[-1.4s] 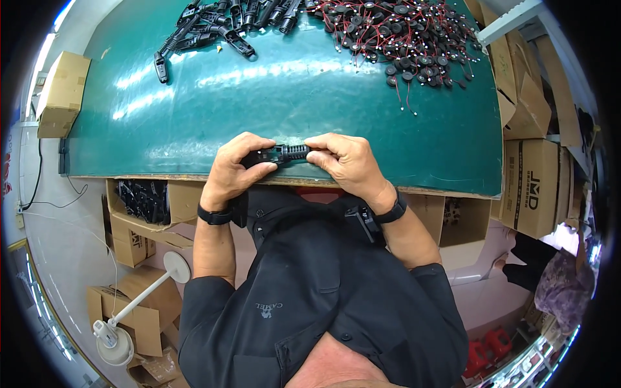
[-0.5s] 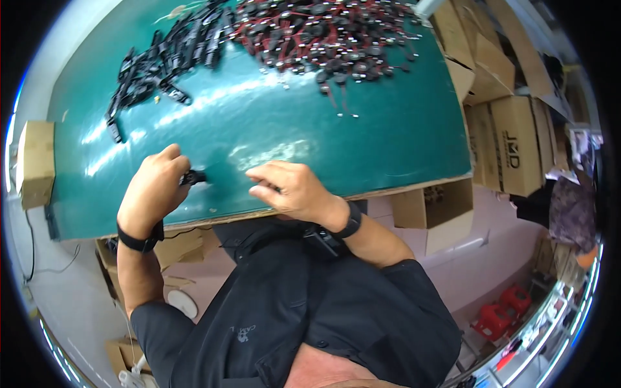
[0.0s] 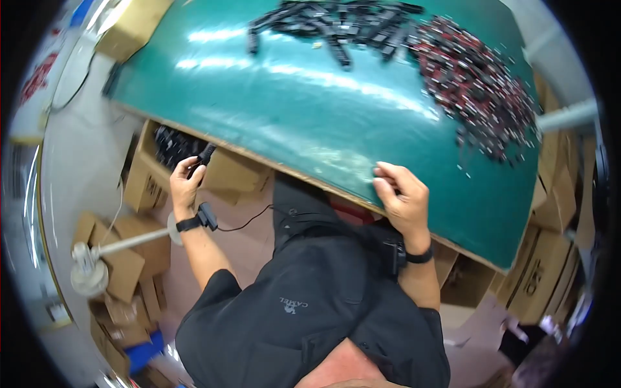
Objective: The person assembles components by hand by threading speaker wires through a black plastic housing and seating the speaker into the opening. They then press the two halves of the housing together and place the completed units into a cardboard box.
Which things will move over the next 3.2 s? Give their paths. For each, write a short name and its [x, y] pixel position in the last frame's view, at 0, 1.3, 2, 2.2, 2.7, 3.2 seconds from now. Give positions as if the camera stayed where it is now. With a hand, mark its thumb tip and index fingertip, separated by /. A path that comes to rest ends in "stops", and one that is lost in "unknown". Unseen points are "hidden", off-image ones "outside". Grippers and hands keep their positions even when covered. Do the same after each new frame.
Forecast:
black plastic housing: [338, 50] [332, 60] [356, 113] [357, 118] [353, 118] [350, 131]
round black speaker with red wires: hidden hidden [443, 154] [428, 163] [424, 163] [414, 159]
left hand: [204, 167]/[198, 159] [317, 72]/[326, 66] [336, 128]/[340, 110] [333, 127]/[339, 108] [330, 125]/[337, 106] [328, 141]/[341, 119]
right hand: [378, 180]/[378, 167] [428, 146]/[435, 136] [439, 159]/[442, 145] [426, 165]/[429, 152] [419, 165]/[425, 153] [407, 162]/[409, 151]

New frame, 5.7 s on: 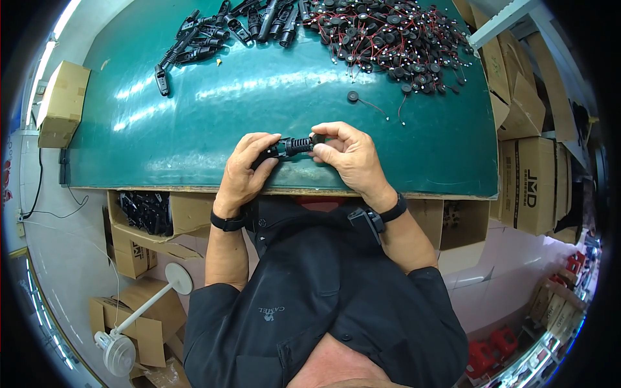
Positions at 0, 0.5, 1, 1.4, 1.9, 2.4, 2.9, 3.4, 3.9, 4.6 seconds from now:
black plastic housing: [286, 147] [286, 147] [286, 148] [287, 150] [288, 152] [287, 153] [286, 155] [257, 142] [269, 135] [213, 157]
left hand: [272, 161]/[278, 136] [273, 161]/[278, 136] [275, 162]/[276, 139] [278, 165]/[278, 142] [277, 166]/[279, 143] [276, 167]/[279, 143] [275, 167]/[278, 145] [253, 156]/[251, 131] [266, 144]/[269, 125] [211, 166]/[207, 152]
right hand: [315, 144]/[313, 129] [319, 152]/[315, 134] [322, 150]/[318, 134] [322, 151]/[319, 137] [320, 155]/[317, 141] [321, 156]/[317, 143] [319, 157]/[315, 146] [316, 160]/[317, 142] [313, 163]/[313, 146] [300, 160]/[303, 149]

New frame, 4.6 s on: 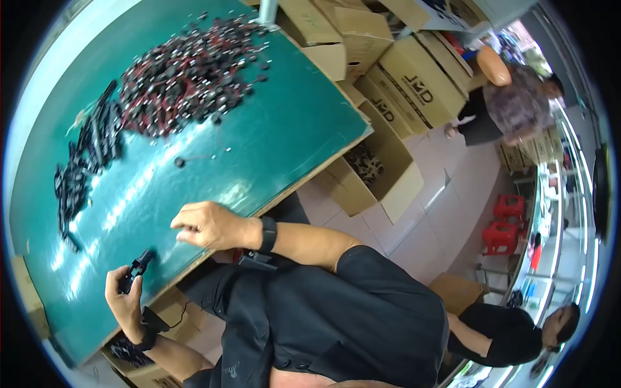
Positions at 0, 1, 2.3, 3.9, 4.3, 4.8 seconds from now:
black plastic housing: [103, 141] [103, 141] [127, 185] [163, 237] stops
round black speaker with red wires: [180, 162] [180, 162] [202, 185] hidden hidden hidden
left hand: [139, 278]/[129, 270] [117, 320]/[112, 324] [134, 196]/[124, 176] [162, 244]/[152, 227] stops
right hand: [183, 235]/[180, 225] [197, 186]/[192, 175] [214, 186]/[201, 181] [207, 195]/[207, 186] [207, 196]/[207, 188] [207, 200]/[205, 188]

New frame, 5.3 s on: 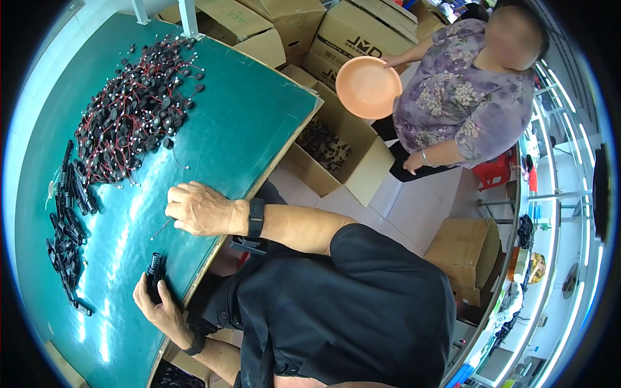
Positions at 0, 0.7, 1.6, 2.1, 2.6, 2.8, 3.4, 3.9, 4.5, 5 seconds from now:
round black speaker with red wires: hidden hidden [176, 211] [173, 216] [173, 224] [172, 225] [172, 236] [173, 244] [175, 243] [177, 242]
left hand: [159, 283]/[143, 275] [158, 283]/[143, 274] [166, 279]/[149, 273] [167, 279]/[150, 273] [168, 280]/[151, 274] [168, 277]/[150, 270] [162, 286]/[147, 277] [161, 285]/[147, 275] [163, 289]/[148, 280] [173, 281]/[154, 273]
right hand: [178, 226]/[175, 217] [177, 224]/[174, 214] [180, 217]/[167, 212] [176, 218]/[164, 211] [176, 227]/[164, 220] [176, 231]/[164, 225] [171, 253]/[166, 242] [170, 255]/[168, 243] [169, 262]/[165, 249] [184, 250]/[173, 245]

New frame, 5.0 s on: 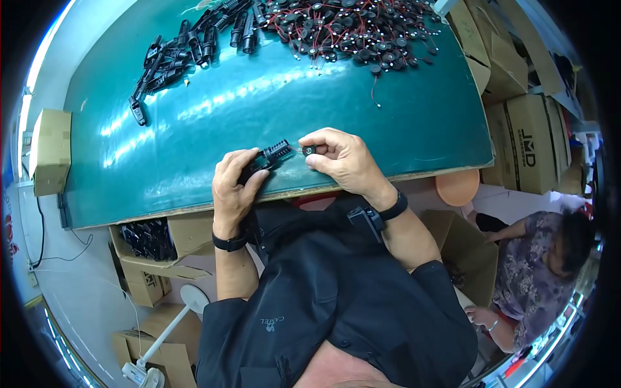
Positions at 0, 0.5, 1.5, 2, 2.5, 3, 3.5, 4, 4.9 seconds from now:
black plastic housing: [266, 159] [270, 161] [268, 161] [267, 161] [269, 163] [273, 166] [274, 169] [260, 172] [274, 174]
round black speaker with red wires: [309, 150] [315, 147] [320, 141] [321, 143] [315, 146] [304, 153] [300, 157] hidden hidden
left hand: [264, 172]/[255, 151] [268, 173]/[256, 151] [266, 177]/[253, 155] [267, 177]/[253, 155] [269, 178]/[255, 155] [270, 180]/[259, 158] [271, 183]/[261, 162] [255, 187]/[249, 168] [271, 187]/[263, 167]
right hand: [307, 161]/[302, 148] [311, 156]/[308, 142] [318, 145]/[312, 133] [315, 153]/[313, 137] [311, 158]/[308, 142] [304, 163]/[298, 146] [303, 160]/[293, 147] [291, 165]/[286, 159] [307, 169]/[303, 159]

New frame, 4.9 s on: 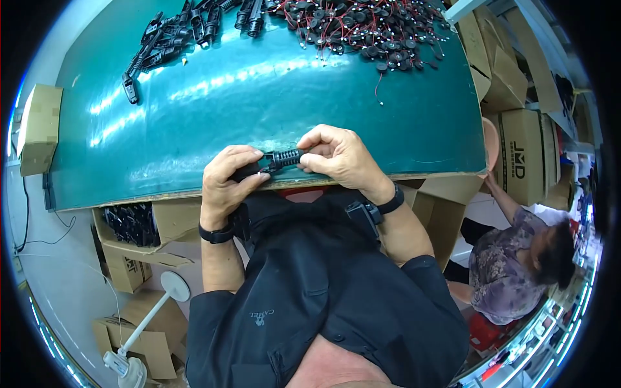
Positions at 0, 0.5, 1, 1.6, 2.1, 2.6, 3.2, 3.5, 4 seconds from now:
black plastic housing: [269, 163] [271, 163] [268, 161] [218, 135] [221, 130] [222, 131] [145, 226] hidden hidden
left hand: [265, 176]/[259, 155] [265, 176]/[260, 155] [261, 176]/[257, 154] [214, 144]/[216, 124] [218, 139]/[225, 122] [220, 143]/[226, 119] [147, 236]/[144, 236] [95, 215]/[89, 225] [144, 96]/[138, 91]
right hand: [303, 160]/[300, 149] [303, 155]/[300, 150] [297, 151]/[295, 148] [304, 149]/[300, 142] [300, 155]/[297, 148] [302, 153]/[299, 145] [317, 146]/[312, 140] [310, 143]/[306, 139] [303, 148]/[301, 143]

